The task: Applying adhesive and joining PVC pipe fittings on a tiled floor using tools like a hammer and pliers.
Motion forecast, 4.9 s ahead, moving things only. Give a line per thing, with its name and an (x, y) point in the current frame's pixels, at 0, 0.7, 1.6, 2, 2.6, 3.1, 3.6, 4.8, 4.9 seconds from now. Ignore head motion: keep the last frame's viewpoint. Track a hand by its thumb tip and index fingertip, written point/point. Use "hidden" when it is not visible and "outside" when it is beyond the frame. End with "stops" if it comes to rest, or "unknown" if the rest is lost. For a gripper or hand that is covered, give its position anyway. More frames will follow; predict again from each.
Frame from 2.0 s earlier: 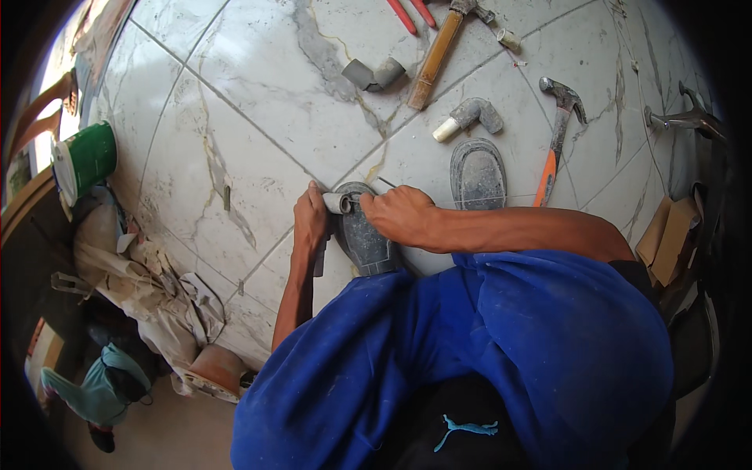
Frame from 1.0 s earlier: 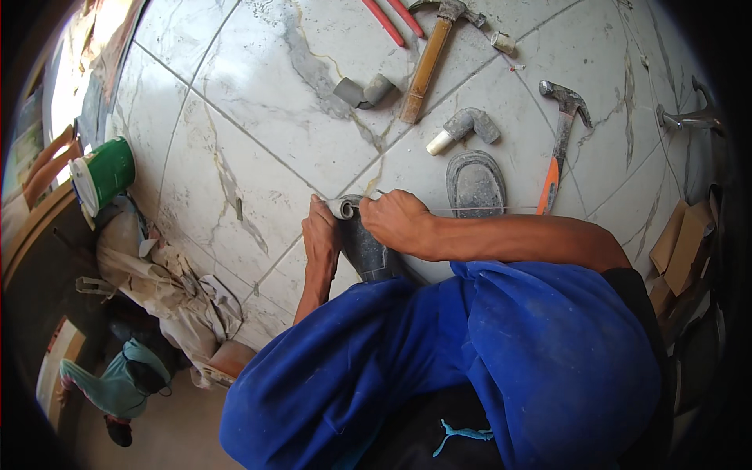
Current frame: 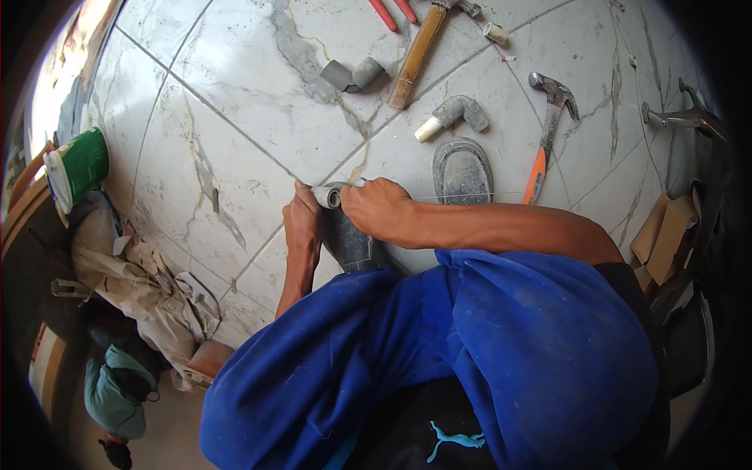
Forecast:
grey PVC pipe fitting assembly: (327, 196) (334, 191) (332, 195) (338, 191) (332, 189) (334, 193) (327, 195) (313, 198) (305, 199)
hacksaw blade: (437, 197) (445, 198) (445, 194) (445, 193) (442, 190) (441, 196) (438, 197) (518, 119) (522, 107)
left hand: (300, 172)/(319, 194) (305, 171)/(320, 192) (302, 173)/(320, 191) (313, 169)/(324, 191) (304, 173)/(323, 190) (306, 171)/(323, 191) (302, 171)/(319, 188) (287, 176)/(321, 200) (275, 177)/(315, 200)
right hand: (361, 200)/(364, 195) (371, 201)/(374, 196) (365, 200)/(370, 197) (366, 196)/(371, 193) (374, 198)/(377, 195) (375, 201)/(378, 196) (363, 203)/(365, 195) (499, 96)/(507, 100) (507, 86)/(514, 89)

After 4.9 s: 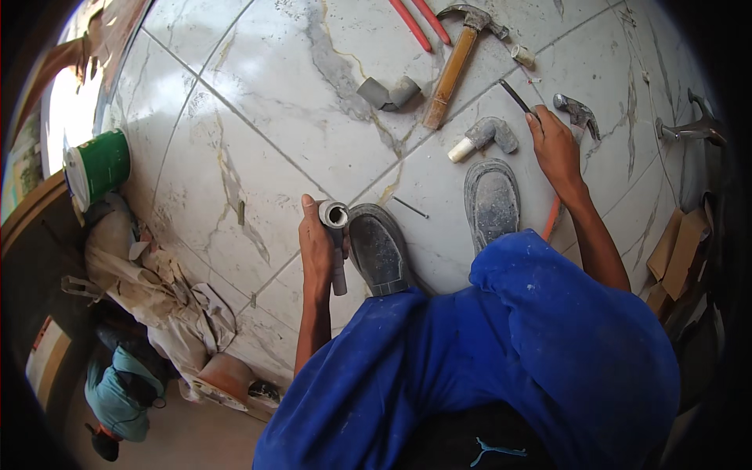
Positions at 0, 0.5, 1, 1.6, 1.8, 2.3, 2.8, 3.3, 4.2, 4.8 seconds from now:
grey PVC pipe fitting assembly: (334, 219) (367, 214) (372, 208) (356, 211) (353, 214) (344, 221) (355, 217) (360, 214) stops
hacksaw blade: (545, 132) (522, 159) (523, 151) (484, 208) (476, 213) (470, 217) (466, 225) (462, 216) (466, 221) (472, 223)
left hand: (305, 194)/(343, 220) (325, 185)/(368, 209) (324, 184)/(367, 200) (324, 193)/(345, 218) (324, 197)/(341, 218) (320, 199)/(346, 222) (329, 199)/(339, 210) (333, 199)/(343, 208) (337, 199)/(348, 209) (333, 197)/(347, 218)
right hand: (531, 111)/(538, 114) (501, 139)/(509, 140) (506, 136)/(517, 141) (442, 195)/(449, 189) (419, 214)/(417, 208) (402, 223)/(400, 209) (390, 224)/(389, 209) (396, 223)/(397, 216) (403, 221)/(401, 214) (404, 222)/(404, 213)

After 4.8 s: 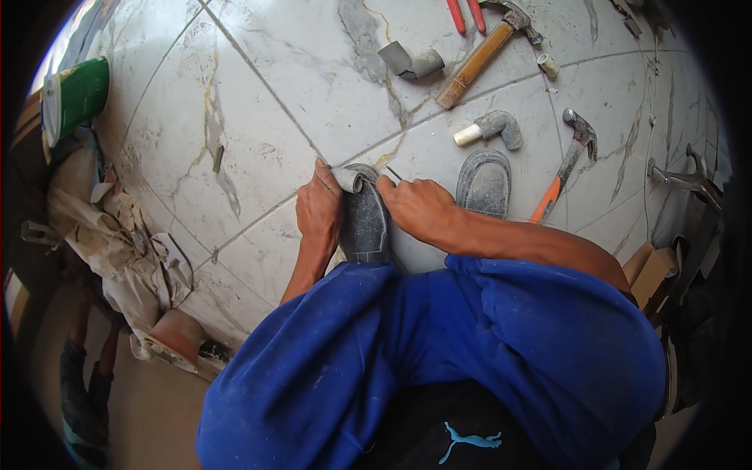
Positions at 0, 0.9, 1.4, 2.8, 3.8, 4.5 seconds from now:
grey PVC pipe fitting assembly: (347, 180) (348, 181) (327, 185) (365, 169) (372, 178) (357, 179)
hacksaw blade: (463, 208) (460, 206) (483, 193) (556, 152) stops
metal nail: (397, 175) (397, 175) (397, 175) (421, 179) (392, 178) hidden
left hand: (320, 158)/(328, 182) (326, 157)/(331, 176) (299, 163)/(323, 181) (333, 141)/(365, 173) (347, 151)/(364, 178) (333, 154)/(358, 174)
right hand: (391, 194)/(392, 186) (381, 189)/(381, 181) (440, 177)/(447, 172) (437, 176)/(446, 178) (413, 178)/(416, 176) (395, 186)/(399, 180)

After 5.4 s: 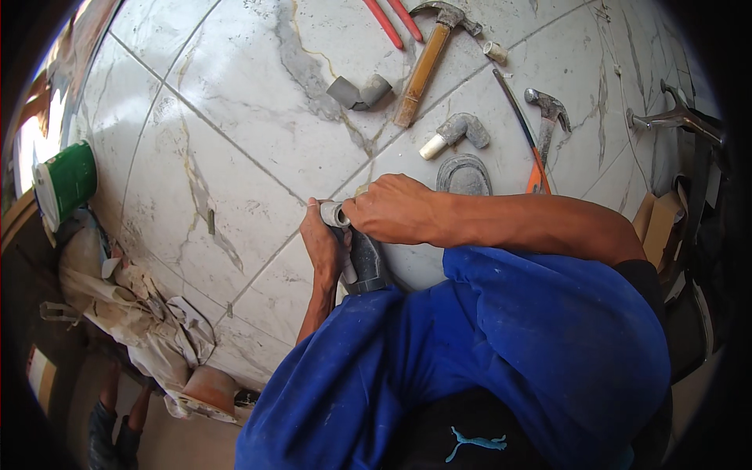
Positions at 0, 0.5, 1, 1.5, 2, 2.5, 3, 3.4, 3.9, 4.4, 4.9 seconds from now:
grey PVC pipe fitting assembly: (335, 215) (341, 208) (375, 178) (414, 173) (412, 185) (431, 178) (437, 178) (442, 177) hidden hidden hidden
hacksaw blade: (526, 130) (526, 130) (526, 130) (526, 130) (526, 130) (526, 130) (597, 162) (561, 174) stops
metal nail: hidden hidden (374, 142) (404, 178) hidden hidden hidden hidden (439, 161) stops
orange-handled claw hammer: (543, 146) (543, 146) (543, 146) (543, 146) (543, 146) (547, 167) (615, 186) (645, 206) (553, 191) (549, 173) (532, 146)
left hand: (310, 198)/(340, 206) (315, 191)/(342, 211) (366, 176)/(358, 155) (406, 184)/(408, 157) (425, 186)/(416, 170) (435, 171)/(439, 167) (435, 167)/(439, 169) (439, 164)/(442, 169) stops
right hand: (367, 217)/(372, 211) (373, 205)/(377, 200) (481, 112)/(490, 94) (491, 142)/(507, 130) (528, 142)/(553, 140) (540, 135)/(548, 145) (608, 165)/(617, 164) (638, 173)/(640, 167) (522, 191)/(526, 165) (519, 194)/(525, 164) (510, 172)/(511, 147)

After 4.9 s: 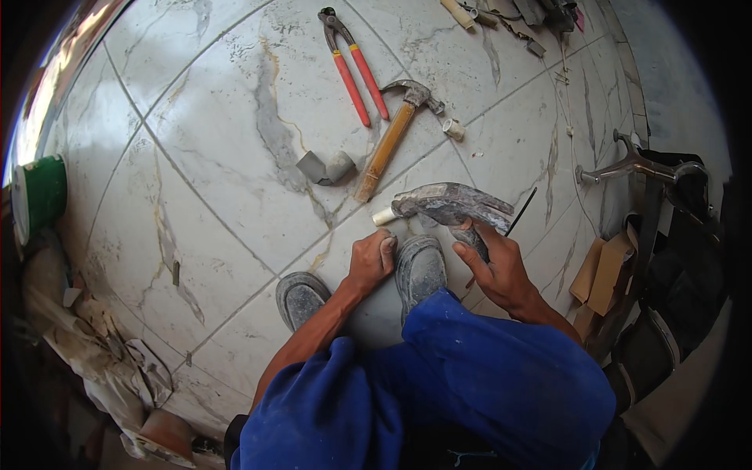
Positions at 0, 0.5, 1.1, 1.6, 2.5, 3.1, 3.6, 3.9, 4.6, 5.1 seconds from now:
orange-handled claw hammer: (474, 243) (493, 243) (489, 289) (468, 280) (491, 274) (485, 270) (480, 261) (493, 255) (496, 262) (478, 272)
left hand: (392, 232)/(390, 242) (390, 234)/(388, 243) (402, 222)/(390, 238) (394, 211)/(391, 238) (399, 244)/(390, 229) (390, 235)/(391, 237) (387, 233)/(389, 236) (387, 232)/(388, 235) (389, 243)/(394, 246) (387, 249)/(391, 247)
right hand: (456, 248)/(458, 224) (475, 231)/(480, 209) (463, 284)/(469, 259) (449, 282)/(448, 252) (465, 273)/(468, 251) (461, 275)/(462, 252) (458, 268)/(458, 242) (477, 252)/(477, 236) (476, 259)/(479, 243) (459, 279)/(458, 246)

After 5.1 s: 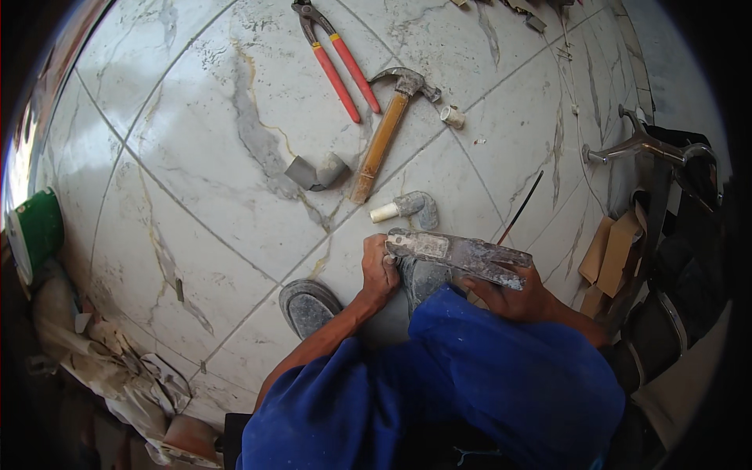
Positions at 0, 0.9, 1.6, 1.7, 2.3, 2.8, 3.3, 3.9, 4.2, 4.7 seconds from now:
grey PVC pipe fitting assembly: (389, 252) (387, 254) (384, 253) (377, 261) (336, 336) (339, 321) (345, 339) (340, 321) (353, 342) (347, 326)
metal nail: (390, 249) (389, 250) (382, 251) (373, 258) (317, 342) (370, 371) (360, 352) (362, 339) (375, 349) (371, 305)
orange-handled claw hammer: (484, 276) (499, 261) (497, 231) (496, 229) (496, 226) (505, 243) stops
left hand: (390, 246)/(394, 242) (399, 250)/(395, 238) (395, 264)/(392, 241) (390, 270)/(383, 247) (353, 350)/(336, 320) (367, 321)/(346, 308) (368, 331)/(351, 325) (358, 311)/(345, 308) (369, 333)/(361, 326) (338, 329)/(347, 303)
right hand: (464, 281)/(462, 248) (474, 270)/(474, 245) (496, 206)/(495, 208) (496, 205)/(495, 208) (497, 202)/(505, 208) (377, 365)/(379, 341) (383, 347)/(392, 339) (400, 334)/(411, 329) (414, 340)/(423, 331) (408, 305)/(411, 301)

